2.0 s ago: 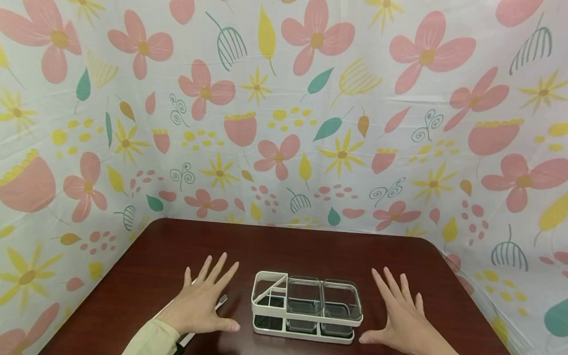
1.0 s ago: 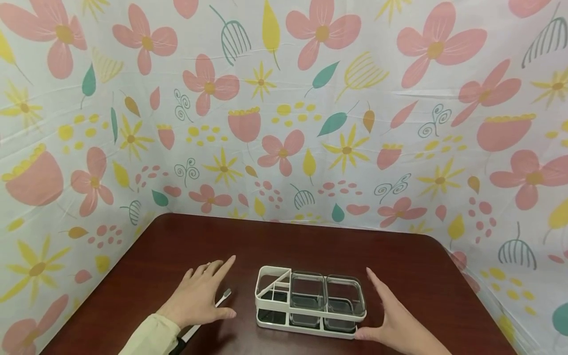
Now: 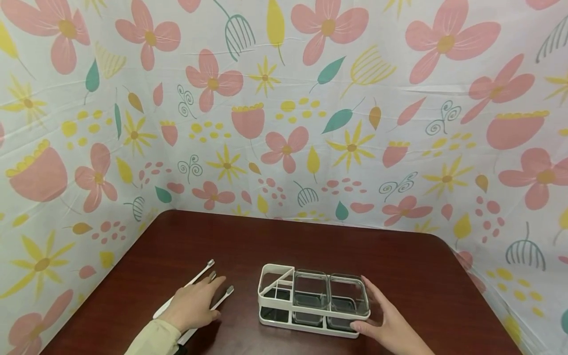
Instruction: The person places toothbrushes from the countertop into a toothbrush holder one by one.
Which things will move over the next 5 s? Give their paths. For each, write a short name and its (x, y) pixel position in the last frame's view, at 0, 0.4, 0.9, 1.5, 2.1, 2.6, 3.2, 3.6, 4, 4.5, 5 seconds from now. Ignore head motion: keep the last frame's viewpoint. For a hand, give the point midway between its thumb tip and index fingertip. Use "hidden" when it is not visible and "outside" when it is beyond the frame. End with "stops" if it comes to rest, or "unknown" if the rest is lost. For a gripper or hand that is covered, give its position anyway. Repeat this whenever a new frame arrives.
white toothbrush: (207, 315) (207, 315) (208, 314) (207, 313) (208, 310) (213, 303) (232, 301) (238, 293) (243, 284) (248, 269) (256, 258)
left hand: (231, 296) (228, 302) (224, 305) (222, 305) (223, 303) (234, 288) (246, 278) (250, 270) (252, 263) (254, 252) (256, 245)

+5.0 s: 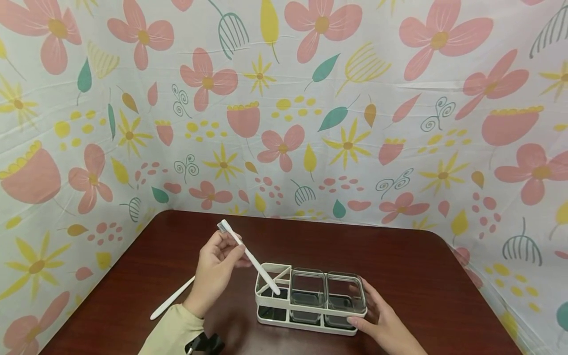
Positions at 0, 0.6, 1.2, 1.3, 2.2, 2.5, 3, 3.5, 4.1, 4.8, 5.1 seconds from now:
white toothbrush: (251, 257) (262, 262) (270, 272) (271, 273) (276, 280) stops
left hand: (252, 244) (265, 252) (275, 261) (276, 262) (282, 271) (282, 273) (283, 277) (282, 274) (261, 260) (231, 262) (220, 269)

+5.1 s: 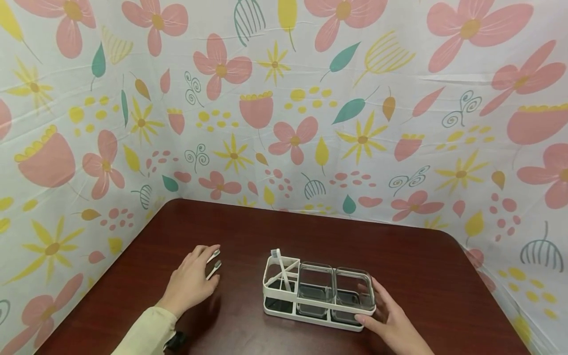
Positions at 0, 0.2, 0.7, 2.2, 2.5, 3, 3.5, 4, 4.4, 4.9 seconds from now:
white toothbrush: (194, 294) (194, 294) (194, 294) (194, 294) (195, 294) (200, 287) (210, 282) (223, 279) (231, 275) (244, 266)
left hand: (229, 261) (225, 263) (219, 272) (211, 284) (211, 285) (214, 281) (226, 272) (236, 266) (244, 260) (255, 248)

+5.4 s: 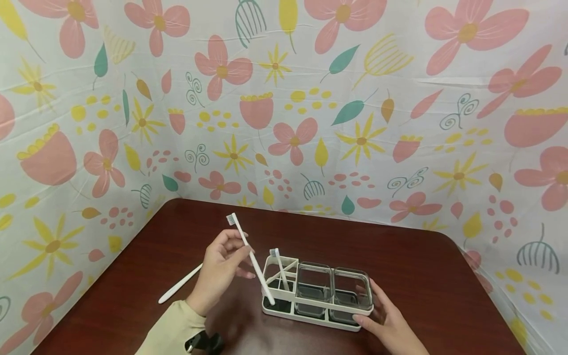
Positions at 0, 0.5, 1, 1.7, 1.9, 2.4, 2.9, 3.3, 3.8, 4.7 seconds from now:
white toothbrush: (253, 258) (259, 253) (263, 256) (272, 265) (275, 269) (280, 275) (283, 283) stops
left hand: (259, 244) (261, 242) (266, 248) (276, 259) (281, 262) (287, 269) (289, 277) (291, 280) (289, 280) (275, 267)

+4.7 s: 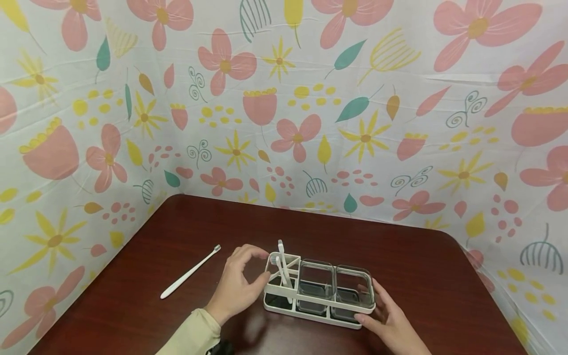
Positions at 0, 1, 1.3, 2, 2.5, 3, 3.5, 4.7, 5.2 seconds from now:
white toothbrush: (191, 271) (191, 271) (191, 271) (191, 271) (192, 272) (192, 272) (193, 273) (217, 261) (226, 253)
left hand: (278, 265) (238, 247) (225, 252) (210, 261) (210, 262) (211, 265) (211, 267) (231, 252) (236, 242)

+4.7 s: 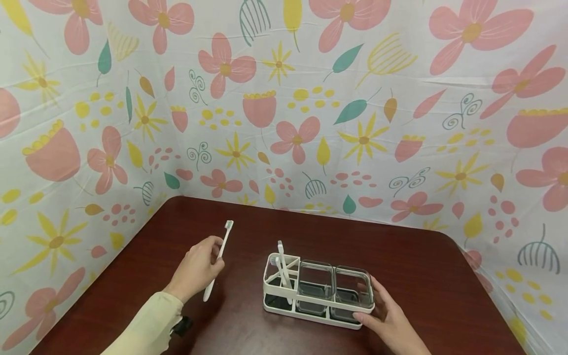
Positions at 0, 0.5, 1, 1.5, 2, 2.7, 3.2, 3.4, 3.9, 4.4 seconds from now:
white toothbrush: (217, 261) (226, 253) (236, 250) (243, 250) (252, 251) (265, 261) (275, 269) (278, 269) (280, 274) (281, 278)
left hand: (231, 253) (236, 242) (246, 237) (253, 238) (258, 242) (272, 256) (282, 265) (285, 265) (288, 272) (289, 277)

